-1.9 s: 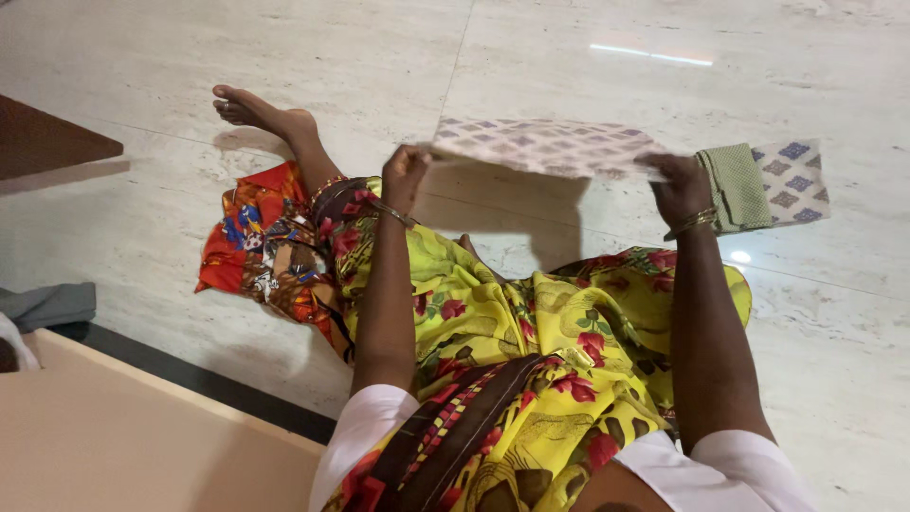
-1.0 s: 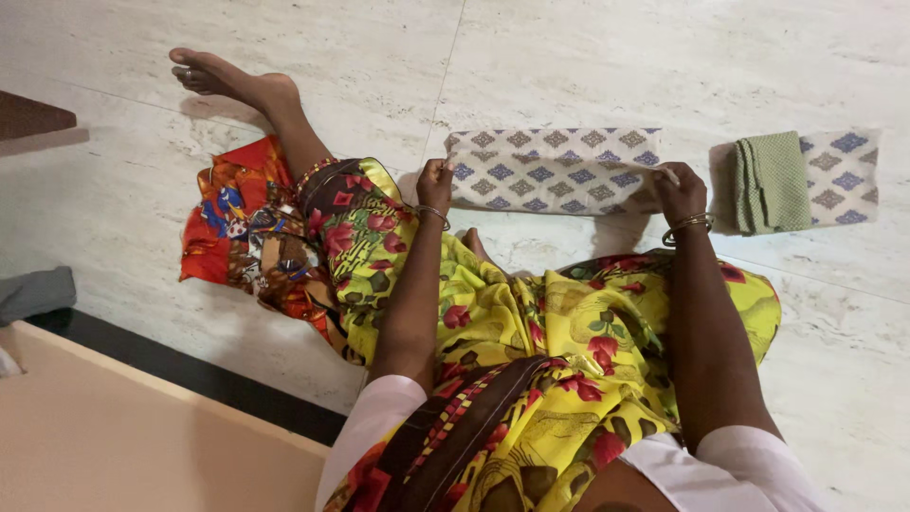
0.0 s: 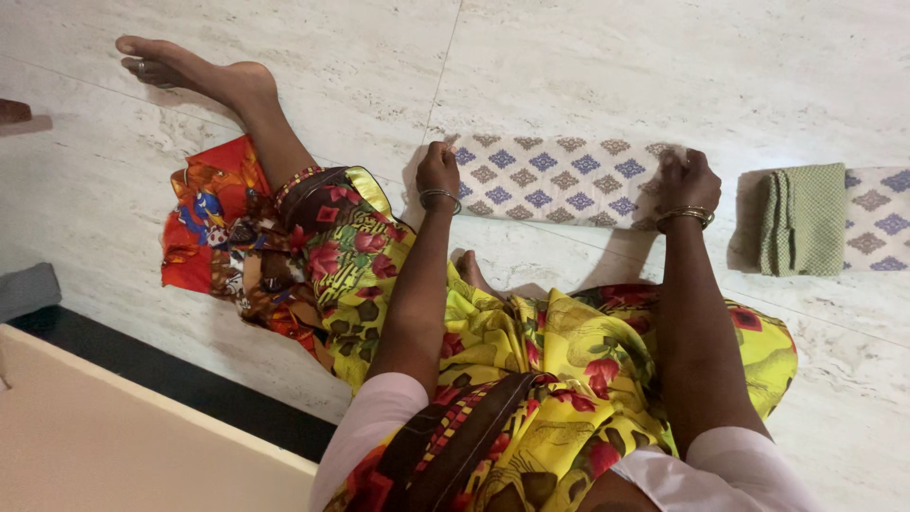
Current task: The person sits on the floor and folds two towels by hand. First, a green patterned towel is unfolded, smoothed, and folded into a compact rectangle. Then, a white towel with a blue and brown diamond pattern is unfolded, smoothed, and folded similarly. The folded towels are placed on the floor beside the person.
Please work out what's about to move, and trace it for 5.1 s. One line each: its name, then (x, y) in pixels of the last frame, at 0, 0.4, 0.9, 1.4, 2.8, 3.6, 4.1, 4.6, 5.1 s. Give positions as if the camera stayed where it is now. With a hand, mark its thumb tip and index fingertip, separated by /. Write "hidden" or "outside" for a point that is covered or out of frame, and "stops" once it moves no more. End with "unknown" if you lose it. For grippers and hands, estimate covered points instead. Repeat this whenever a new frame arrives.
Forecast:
left hand: (452, 148)/(446, 148) (526, 176)/(521, 141) (518, 183)/(505, 149) (475, 172)/(456, 140) (484, 165)/(465, 134) (484, 165)/(465, 133) (498, 168)/(478, 135) (551, 186)/(543, 151) (499, 169)/(482, 137)
right hand: (671, 159)/(682, 158) (550, 187)/(559, 157) (587, 183)/(620, 150) (646, 173)/(677, 150) (654, 162)/(700, 138) (655, 160)/(702, 136) (645, 162)/(682, 133) (572, 183)/(593, 147) (631, 165)/(672, 138)

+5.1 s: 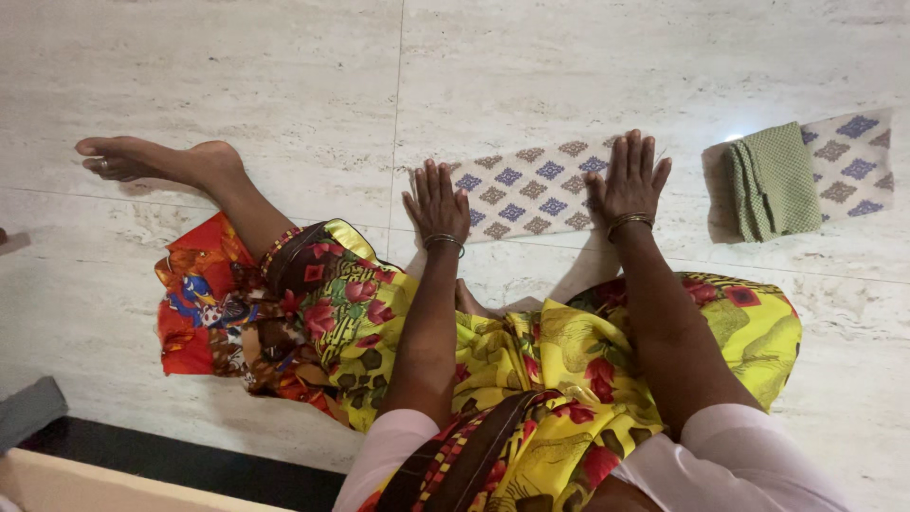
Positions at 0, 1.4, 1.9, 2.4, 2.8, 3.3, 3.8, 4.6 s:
white towel with blue and brown diamonds: (530, 191) (530, 191) (530, 191) (530, 191) (530, 191) (530, 191) (530, 191) (550, 198)
left hand: (463, 192)/(440, 163) (499, 193)/(480, 161) (527, 197)/(516, 160) (457, 184)/(434, 156) (483, 192)/(462, 158) (513, 193)/(497, 161) (455, 192)/(433, 165) (451, 230)/(443, 224)
right hand: (588, 170)/(624, 136) (580, 172)/(610, 140) (537, 191)/(555, 155) (593, 165)/(632, 134) (571, 180)/(593, 143) (550, 185)/(572, 146) (608, 168)/(645, 136) (627, 171)/(643, 167)

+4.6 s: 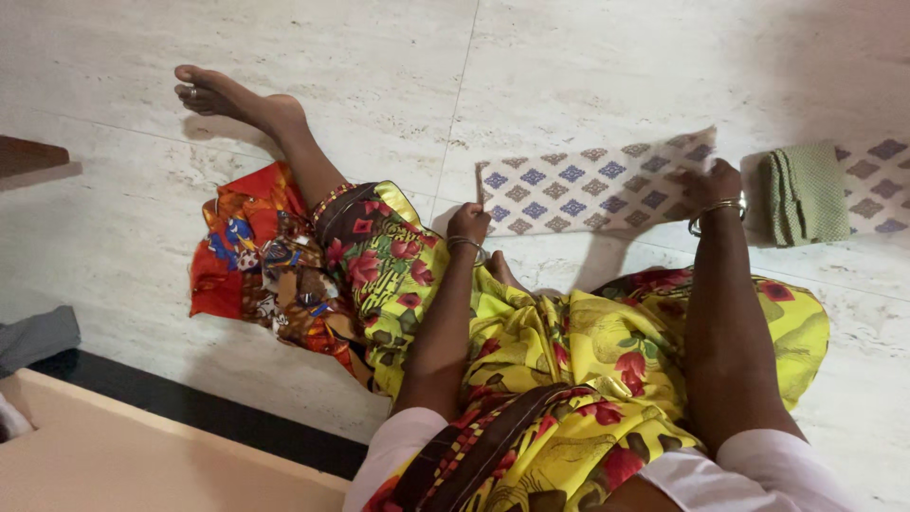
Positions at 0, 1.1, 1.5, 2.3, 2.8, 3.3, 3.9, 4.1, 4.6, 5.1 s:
white towel with blue and brown diamonds: (594, 189) (553, 187) (544, 182) (544, 182) (574, 190) (840, 156) (732, 179) (733, 175) (731, 177) (743, 167)
left hand: (489, 212)/(480, 206) (498, 198)/(496, 197) (527, 197)/(523, 167) (515, 200)/(503, 168) (500, 205)/(484, 182) (504, 208)/(494, 189) (503, 216)/(497, 199) stops
right hand: (676, 170)/(692, 169) (527, 180)/(530, 180) (529, 189)/(533, 162) (577, 180)/(605, 147) (611, 188)/(615, 182) (833, 139)/(852, 132) (752, 171)/(769, 163) (705, 177)/(715, 172) (682, 205)/(708, 182) (688, 199)/(701, 158)

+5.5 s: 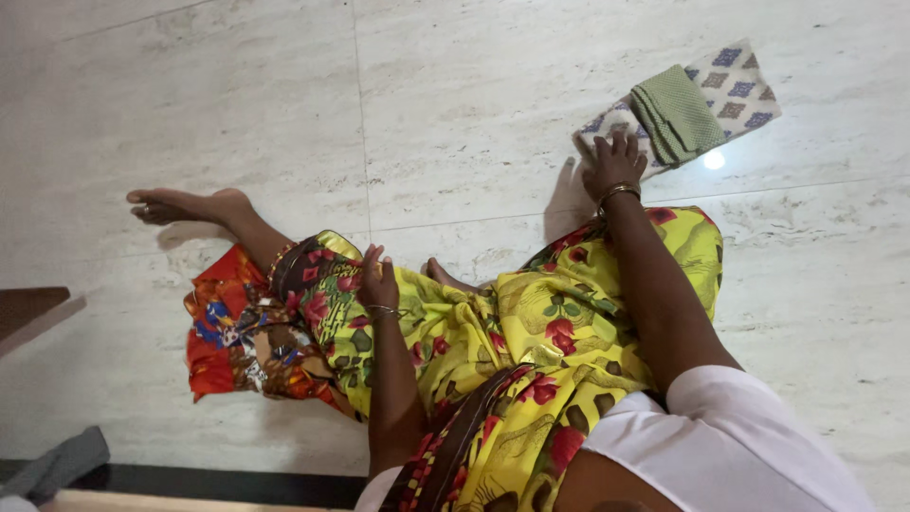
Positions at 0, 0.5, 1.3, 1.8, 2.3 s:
white towel with blue and brown diamonds: (620, 139) (603, 157) stops
orange and red multicolored cloth: (249, 334) (249, 334) (198, 287) (446, 160) (444, 188)
left hand: (389, 255)/(382, 243) (284, 335)/(249, 349) (217, 295)/(199, 292) (403, 212)/(402, 189) (334, 247)/(369, 220)
right hand: (587, 172)/(596, 140) (550, 198)/(553, 183) (559, 211)/(561, 192) (557, 206)/(561, 186) (535, 225)/(543, 182)

